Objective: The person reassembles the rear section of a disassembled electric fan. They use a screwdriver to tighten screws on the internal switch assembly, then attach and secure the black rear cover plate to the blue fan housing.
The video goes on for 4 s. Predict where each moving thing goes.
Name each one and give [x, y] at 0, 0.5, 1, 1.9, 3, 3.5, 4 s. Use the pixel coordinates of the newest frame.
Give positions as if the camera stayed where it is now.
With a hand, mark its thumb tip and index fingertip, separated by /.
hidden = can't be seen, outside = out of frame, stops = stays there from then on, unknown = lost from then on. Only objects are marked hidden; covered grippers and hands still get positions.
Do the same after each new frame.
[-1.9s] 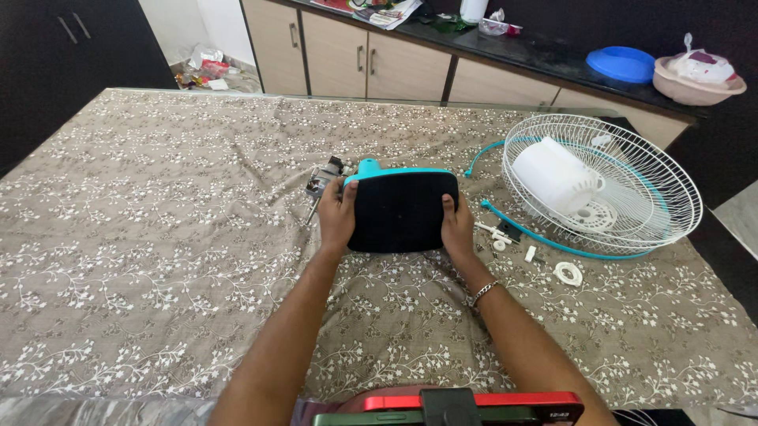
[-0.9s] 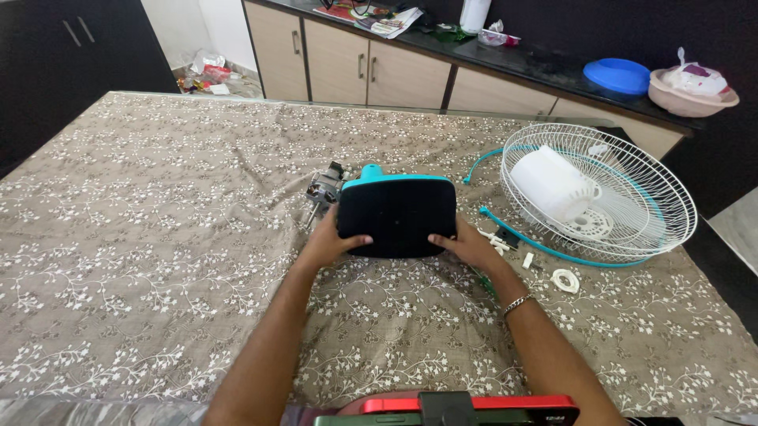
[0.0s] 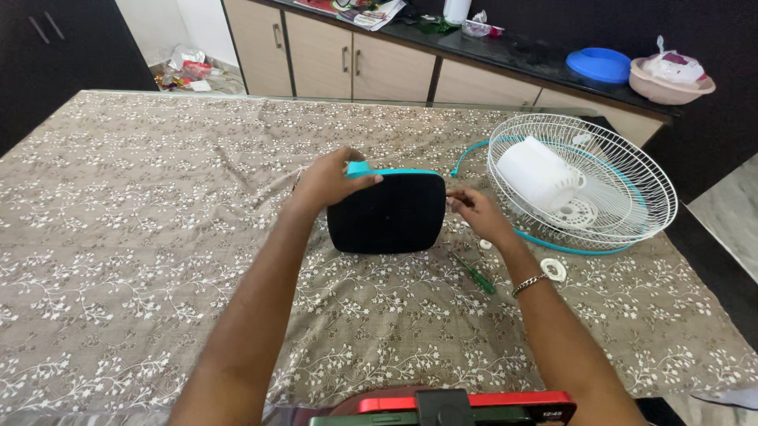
green-handled screwdriver: [476, 276] [476, 276] [476, 276] [476, 276] [476, 276] [482, 280] [494, 240]
left hand: [377, 183]/[359, 160] [427, 197]/[407, 172] [436, 199]/[424, 173] [431, 197]/[420, 171] [433, 199]/[441, 175] [438, 200]/[439, 184] [434, 195]/[443, 184]
right hand: [451, 203]/[448, 196] [449, 243]/[451, 236] [443, 245]/[450, 246] [446, 191]/[441, 187] [447, 192]/[446, 194] [462, 267]/[476, 260] [486, 239]/[484, 243]

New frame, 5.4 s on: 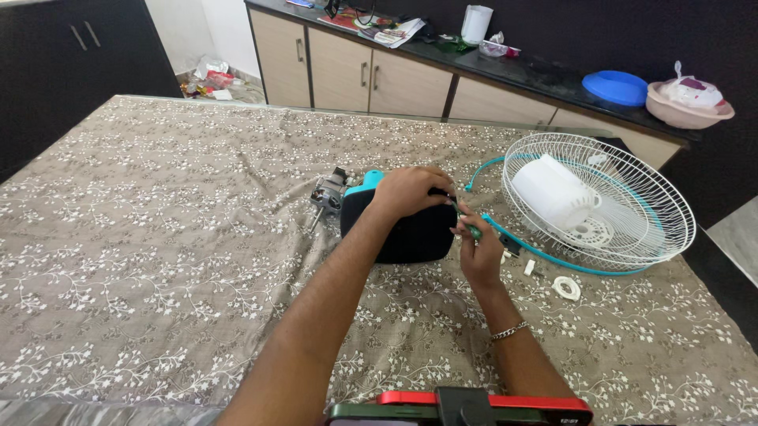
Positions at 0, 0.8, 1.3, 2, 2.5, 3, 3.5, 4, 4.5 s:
green-handled screwdriver: [470, 227] [470, 225] [468, 217] [461, 214] [459, 213] [463, 211] [464, 209] [463, 208] [467, 213]

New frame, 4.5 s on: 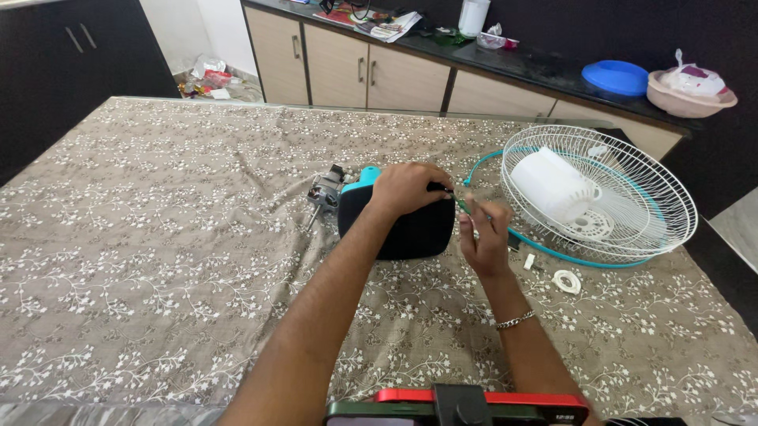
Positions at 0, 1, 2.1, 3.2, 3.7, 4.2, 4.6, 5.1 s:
green-handled screwdriver: [464, 207] [458, 205] [454, 207] [499, 194] [480, 224] [466, 231] [466, 221] [476, 214]
left hand: [447, 199]/[448, 186] [444, 196]/[446, 189] [446, 196]/[450, 184] [449, 198]/[451, 182] [449, 199]/[451, 183] [446, 199]/[451, 182] [450, 181]/[450, 171] [353, 199]/[344, 175]
right hand: [464, 216]/[468, 198] [457, 215]/[453, 205] [454, 217]/[450, 209] [487, 192]/[488, 185] [469, 235]/[472, 228] [462, 242]/[465, 236] [461, 229]/[464, 225] [452, 214]/[453, 209]

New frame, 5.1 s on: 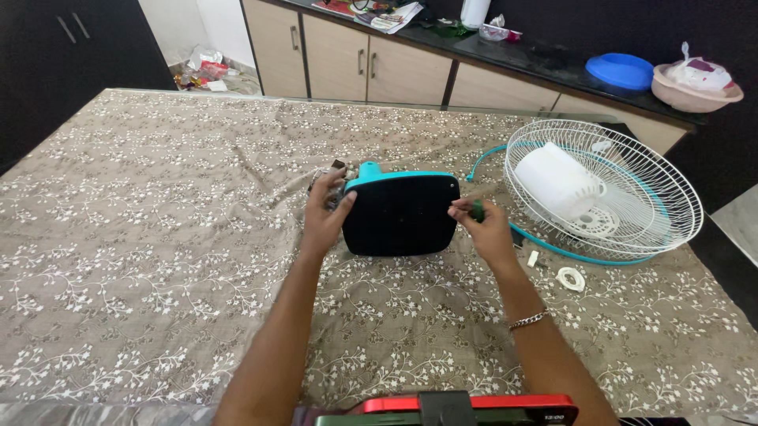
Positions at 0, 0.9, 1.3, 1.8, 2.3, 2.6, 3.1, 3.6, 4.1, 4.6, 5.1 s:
green-handled screwdriver: [477, 211] [379, 200] [376, 195] [398, 196] [400, 204] [391, 211] [384, 220] [382, 220] [379, 214] [361, 198] [349, 202]
small silver screw: [452, 207] [351, 200] [350, 196] [354, 195] [354, 195] [354, 195] [354, 195] [355, 194] [356, 193] [351, 192] [346, 191]
left hand: [352, 195]/[343, 171] [355, 217]/[346, 194] [356, 216]/[346, 193] [359, 205]/[342, 188] [359, 199]/[354, 189] [360, 201]/[353, 184] [357, 200]/[354, 185] [356, 201]/[354, 186] [355, 199]/[354, 189] [351, 199]/[352, 189] [352, 199]/[355, 177]
right hand: [452, 210]/[453, 205] [359, 202]/[357, 201] [354, 197]/[358, 195] [385, 191]/[380, 193] [386, 208]/[393, 200] [382, 213]/[383, 202] [372, 223]/[378, 212] [372, 222]/[374, 211] [370, 216]/[375, 205] [367, 220]/[357, 201] [359, 220]/[348, 208]

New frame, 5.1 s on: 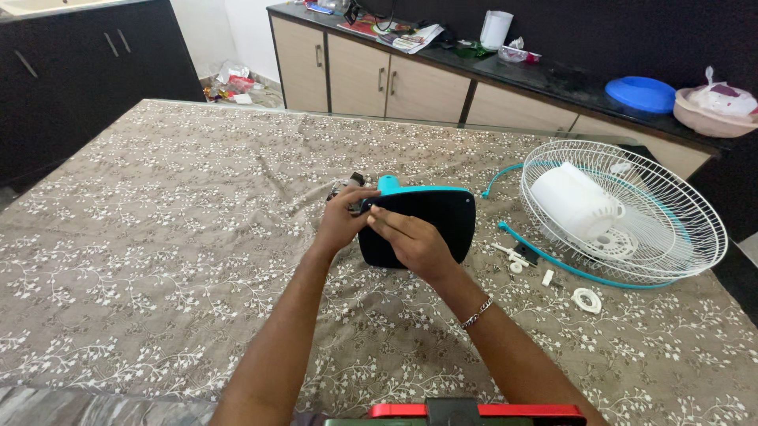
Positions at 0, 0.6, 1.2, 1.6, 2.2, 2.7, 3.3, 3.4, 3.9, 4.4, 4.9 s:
green-handled screwdriver: [373, 213] [375, 223] [380, 229] [376, 215] stops
right hand: [381, 231]/[371, 219] [376, 241]/[361, 230] [377, 239]/[358, 234] [377, 244]/[363, 230] [378, 245]/[363, 238] [377, 246]/[364, 237] [378, 242]/[366, 231] [378, 246]/[364, 235] [383, 238]/[370, 227] [378, 243]/[362, 232] [379, 242]/[364, 227]

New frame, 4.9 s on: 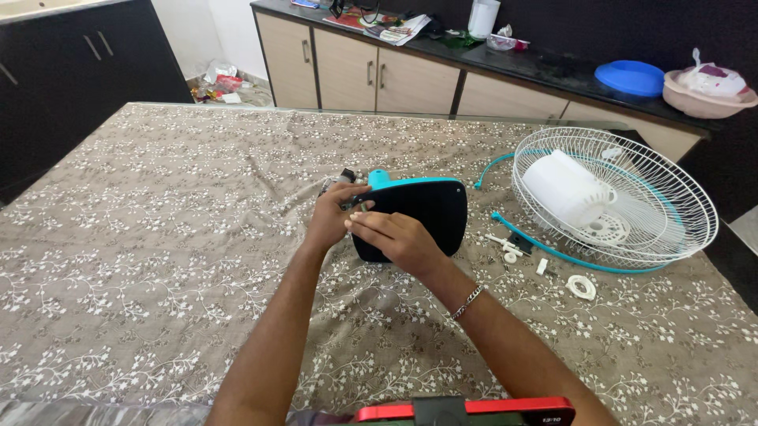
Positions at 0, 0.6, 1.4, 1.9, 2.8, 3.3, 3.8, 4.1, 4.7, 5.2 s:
blue fan base with black cover plate: [411, 215] [410, 217] [407, 221] [407, 221] [415, 223] [406, 222] [418, 205] [409, 179] [391, 184] [398, 182]
green-handled screwdriver: [361, 211] [386, 224] [501, 242] [489, 241] [494, 232] [484, 243] [465, 252] [456, 258] [424, 252] [426, 248]
left hand: [371, 204]/[369, 187] [367, 212]/[363, 182] [331, 422]/[335, 420] outside/[351, 423] [434, 209]/[436, 172] [376, 223]/[353, 212] [389, 221]/[382, 218] [388, 217]/[394, 215] [377, 221]/[393, 218] [386, 224]/[398, 224]
right hand: [367, 238]/[350, 223] [376, 237]/[389, 223] [489, 249]/[492, 243] [483, 250]/[485, 244] [484, 232]/[485, 233] [473, 236]/[470, 233] [451, 246]/[450, 242] [441, 252]/[441, 246] [410, 251]/[407, 246] [411, 247]/[407, 246]

